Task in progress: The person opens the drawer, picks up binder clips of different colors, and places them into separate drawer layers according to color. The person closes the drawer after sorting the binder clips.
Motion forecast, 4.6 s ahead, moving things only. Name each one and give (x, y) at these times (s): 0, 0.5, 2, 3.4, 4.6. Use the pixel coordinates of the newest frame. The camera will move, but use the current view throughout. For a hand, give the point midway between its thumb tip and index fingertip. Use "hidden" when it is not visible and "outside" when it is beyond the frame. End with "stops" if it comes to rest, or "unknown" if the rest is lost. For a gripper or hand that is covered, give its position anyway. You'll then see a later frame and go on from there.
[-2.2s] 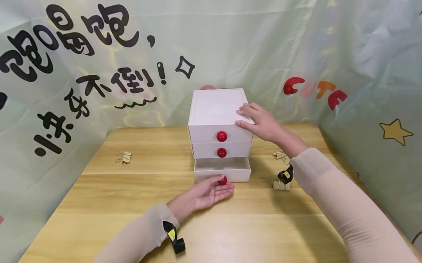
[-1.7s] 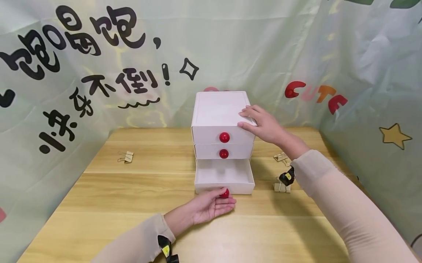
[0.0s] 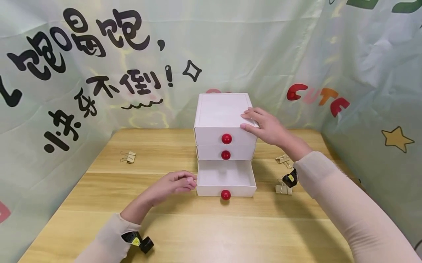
pale yellow binder clip: (130, 157) (130, 157) (131, 155) (142, 161) (167, 156)
left hand: (197, 181) (178, 169) (133, 152) (144, 156) (169, 153)

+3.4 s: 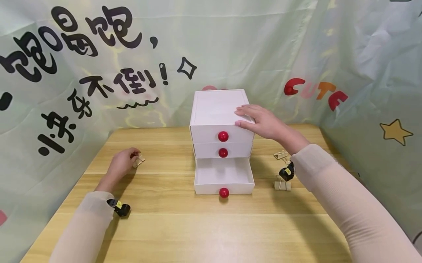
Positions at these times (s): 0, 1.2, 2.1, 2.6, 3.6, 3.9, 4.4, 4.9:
pale yellow binder clip: (138, 161) (163, 156) (187, 159) (202, 164) (224, 179) stops
left hand: (141, 155) (166, 152) (189, 156) (204, 161) (227, 179) (226, 175) (216, 156) (202, 133)

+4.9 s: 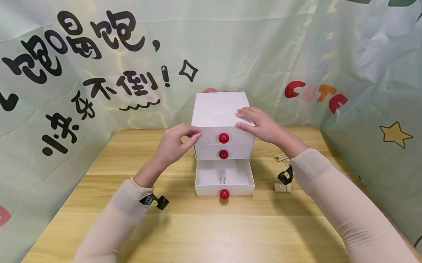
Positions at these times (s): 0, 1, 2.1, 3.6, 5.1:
left hand: (203, 135) (207, 116) (213, 118) stops

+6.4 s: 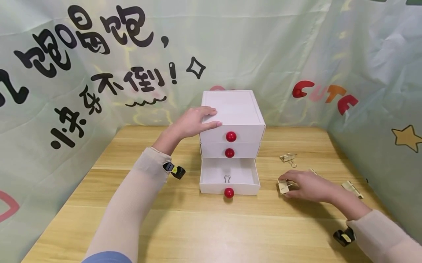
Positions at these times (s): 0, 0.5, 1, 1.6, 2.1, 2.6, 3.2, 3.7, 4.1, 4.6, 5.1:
pale yellow binder clip: (284, 187) (272, 175) (255, 173) (239, 176) (233, 177) stops
right hand: (286, 188) (274, 178) (256, 175) (241, 179) (236, 179) (240, 174) (252, 169) (268, 165) (279, 159) (286, 159) (293, 155)

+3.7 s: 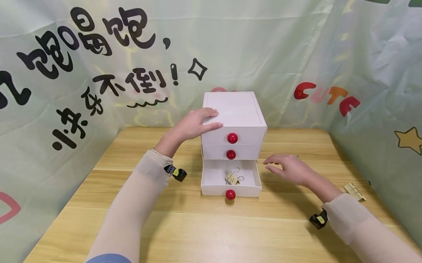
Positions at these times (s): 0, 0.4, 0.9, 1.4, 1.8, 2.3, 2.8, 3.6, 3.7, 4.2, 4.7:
pale yellow binder clip: (288, 159) (288, 159) (288, 159) (290, 157) (291, 158) (290, 160) (282, 163) (273, 163) (272, 163) (263, 165) (254, 168)
right hand: (269, 166) (280, 161) (287, 161) (295, 156) (297, 157) (295, 161) (288, 163) (278, 165) (276, 165) (269, 167) (260, 171)

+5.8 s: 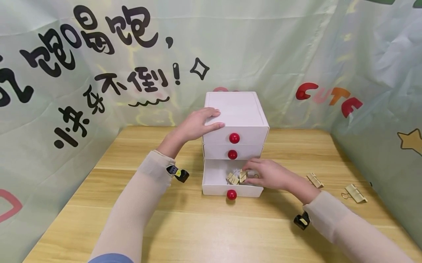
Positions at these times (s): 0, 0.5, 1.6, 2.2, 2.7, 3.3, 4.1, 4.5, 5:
pale yellow binder clip: (315, 180) (315, 180) (315, 180) (315, 180) (315, 180) (314, 180) (309, 179) (299, 175) (286, 171)
right hand: (248, 178) (248, 178) (274, 167) (302, 166) (321, 169) (317, 183) (310, 180) (301, 176) (289, 172)

